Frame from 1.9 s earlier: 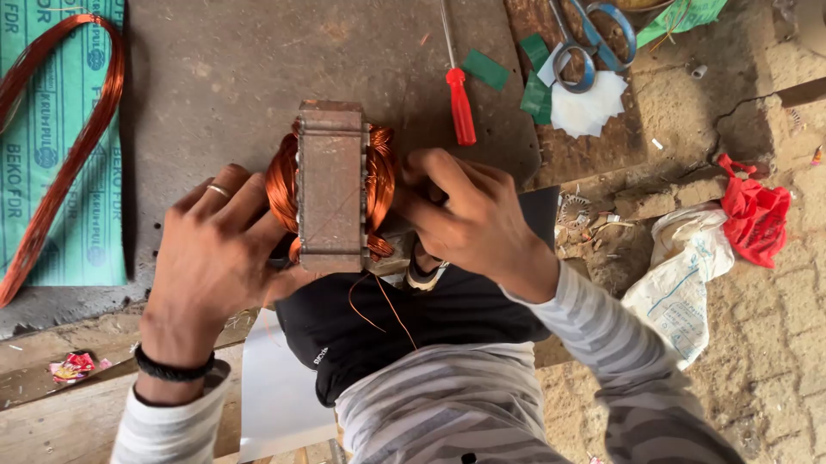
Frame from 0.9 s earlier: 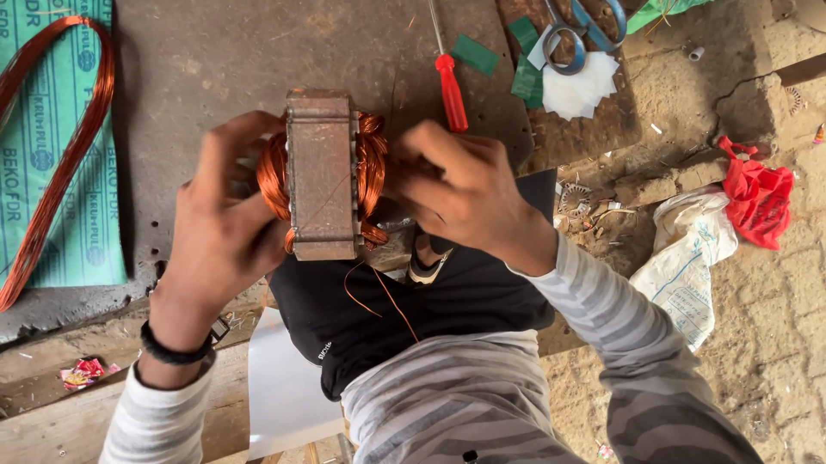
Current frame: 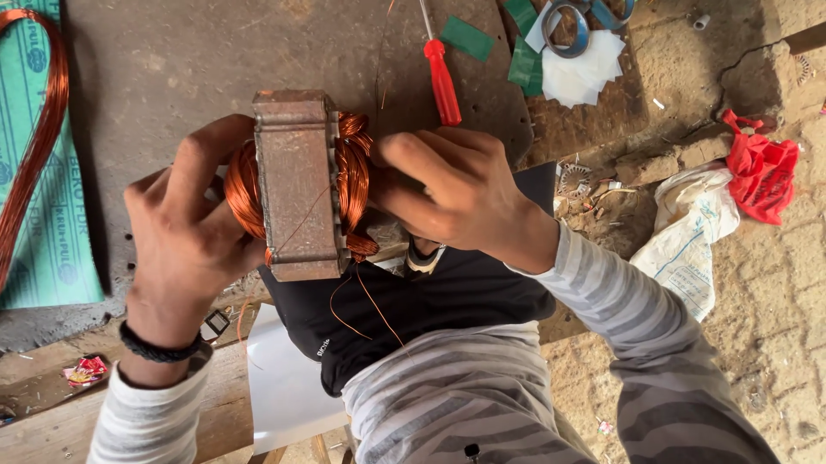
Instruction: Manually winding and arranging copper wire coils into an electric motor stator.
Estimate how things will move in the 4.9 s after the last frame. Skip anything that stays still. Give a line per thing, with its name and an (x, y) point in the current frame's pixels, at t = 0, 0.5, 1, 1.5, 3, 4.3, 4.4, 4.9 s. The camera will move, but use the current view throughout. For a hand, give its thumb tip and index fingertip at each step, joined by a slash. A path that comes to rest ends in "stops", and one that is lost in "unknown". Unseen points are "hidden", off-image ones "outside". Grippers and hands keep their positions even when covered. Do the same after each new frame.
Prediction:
motor stator with copper wire coils: (298, 186) (306, 185) (304, 187) (303, 184) (299, 177) (301, 211) (304, 211) (312, 190)
left hand: (287, 191)/(274, 162) (288, 179)/(280, 165) (298, 211)/(294, 163) (274, 196)/(288, 176) (269, 181)/(275, 169) (305, 207)/(289, 173) (291, 204)/(271, 182) (293, 225)/(289, 158)
right hand: (379, 185)/(384, 181) (369, 194)/(376, 172) (404, 188)/(396, 169) (395, 199)/(378, 204) (386, 187)/(395, 185) (376, 202)/(393, 202) (381, 191)/(391, 195) (388, 217)/(386, 191)

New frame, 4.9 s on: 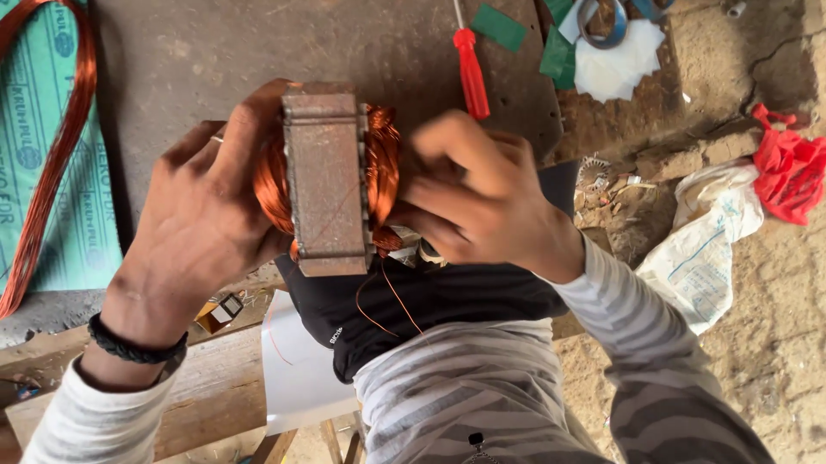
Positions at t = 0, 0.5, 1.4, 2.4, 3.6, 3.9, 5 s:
motor stator with copper wire coils: (325, 179) (317, 180) (310, 187) (322, 192) (299, 190) (310, 188) (333, 170)
left hand: (305, 214)/(303, 146) (330, 183)/(289, 137) (315, 178)/(286, 135) (298, 222)/(308, 180) (326, 200)/(306, 159) (315, 195)/(284, 191) (359, 250)/(318, 167)
right hand: (402, 209)/(401, 183) (387, 176)/(387, 167) (393, 191)/(391, 178) (398, 193)/(399, 180) (377, 195)/(382, 178) (388, 193)/(394, 180) (403, 234)/(401, 196)

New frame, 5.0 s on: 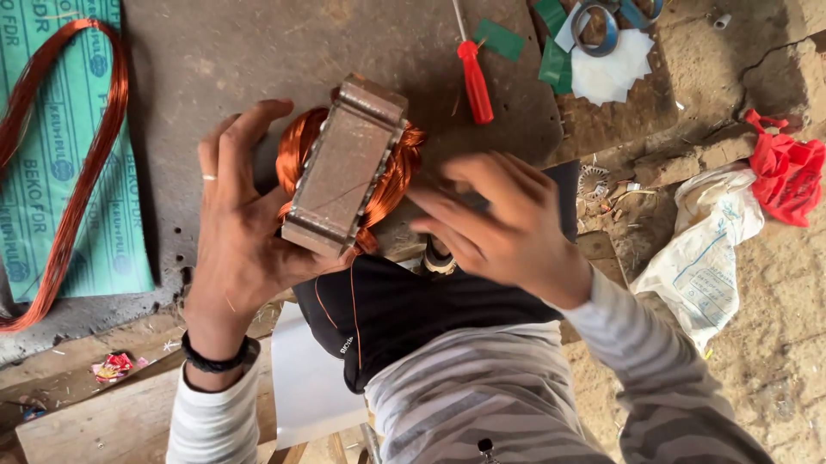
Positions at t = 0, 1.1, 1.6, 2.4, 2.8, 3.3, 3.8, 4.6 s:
left hand: (369, 243)/(332, 162) (370, 241)/(324, 174) (372, 252)/(329, 177) (376, 254)/(329, 169) (373, 259)/(330, 172) (369, 250)/(329, 170) (373, 255)/(329, 173) (371, 247)/(336, 179)
right hand: (412, 228)/(411, 190) (405, 192)/(403, 176) (423, 262)/(424, 241) (420, 201)/(424, 184) (416, 196)/(413, 191) (419, 185)/(417, 188) (409, 188)/(410, 193) (419, 189)/(416, 187)

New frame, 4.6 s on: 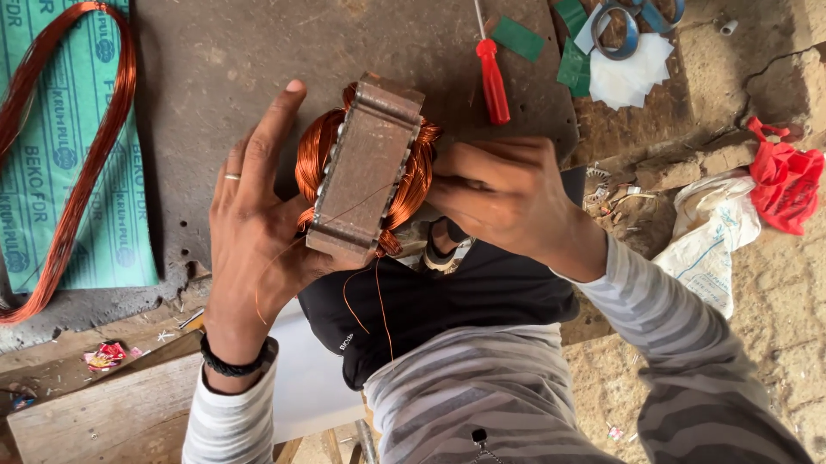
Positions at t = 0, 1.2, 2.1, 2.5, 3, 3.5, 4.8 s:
left hand: (381, 246)/(348, 176) (375, 243)/(334, 174) (367, 224)/(297, 121) (384, 263)/(301, 90) (361, 301)/(355, 98) (387, 248)/(329, 108) (368, 252)/(314, 110)
right hand: (430, 189)/(429, 186) (428, 206)/(434, 189) (415, 210)/(412, 201) (419, 204)/(416, 194) (419, 215)/(416, 199) (420, 201)/(428, 198) (404, 206)/(411, 204)

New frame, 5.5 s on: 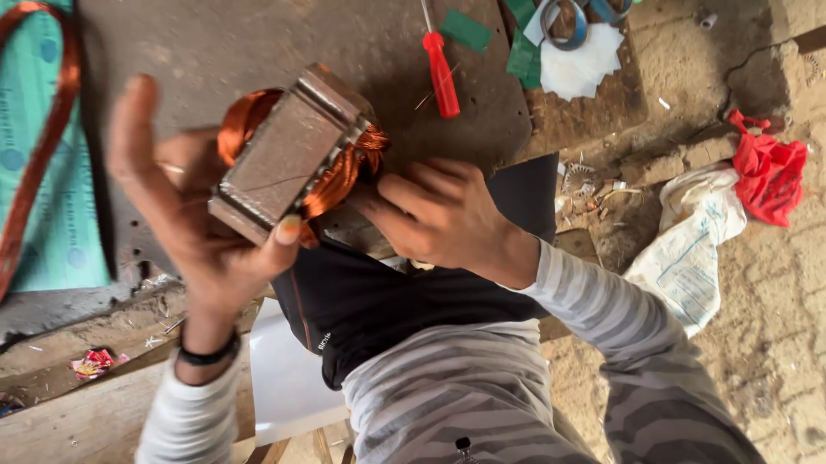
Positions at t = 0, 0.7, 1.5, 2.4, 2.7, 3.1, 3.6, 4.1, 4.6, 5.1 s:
motor stator with copper wire coils: (296, 156) (303, 146) (277, 134) (252, 128) (267, 137) (268, 142) (270, 176) (246, 198) (261, 212) (274, 207)
left hand: (296, 210)/(129, 101) (326, 140)/outside (286, 108)/(218, 16) (199, 42)/(203, 30) (254, 117)/(226, 79) (268, 123)/(242, 79) (296, 207)/(271, 71) (170, 137)/(172, 128) (205, 115)/(230, 143) (217, 119)/(239, 165)
right hand: (374, 203)/(354, 190) (337, 233)/(329, 205) (317, 219)/(285, 192) (314, 176)/(285, 182) (368, 164)/(333, 190) (351, 182)/(322, 203) (433, 168)/(412, 117) (331, 286)/(327, 255) (363, 221)/(340, 219) (326, 255)/(303, 252)

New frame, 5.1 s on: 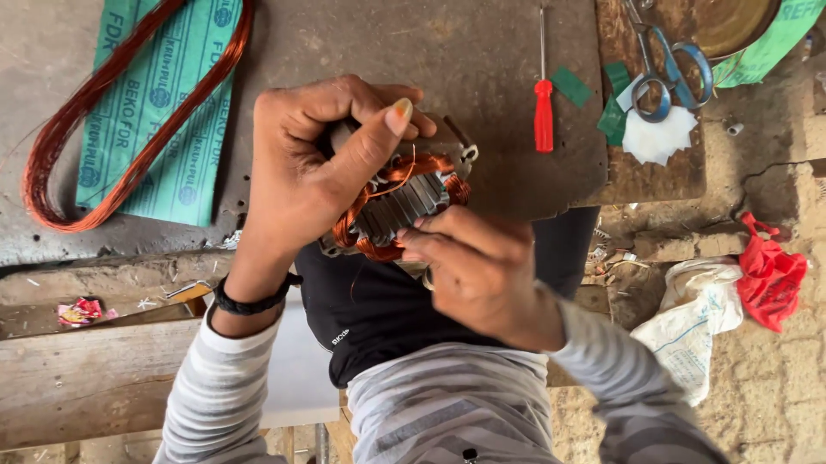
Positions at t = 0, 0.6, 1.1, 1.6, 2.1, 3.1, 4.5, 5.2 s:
motor stator with copper wire coils: (398, 191) (400, 194) (415, 173) (444, 184) (442, 184) (409, 191) (431, 154) (438, 136)
left hand: (405, 108)/(393, 148) (406, 114)/(400, 149) (433, 150)/(424, 166) (477, 155)/(463, 167) (477, 159)/(458, 173) (413, 123)/(404, 154) (384, 233)/(387, 200) (444, 232)/(395, 174)
right hand: (410, 246)/(397, 237) (417, 240)/(411, 237) (594, 199)/(533, 119) (460, 229)/(471, 216) (457, 249)/(474, 230) (434, 238)/(410, 236) (413, 238)/(433, 203) (453, 223)/(448, 159)

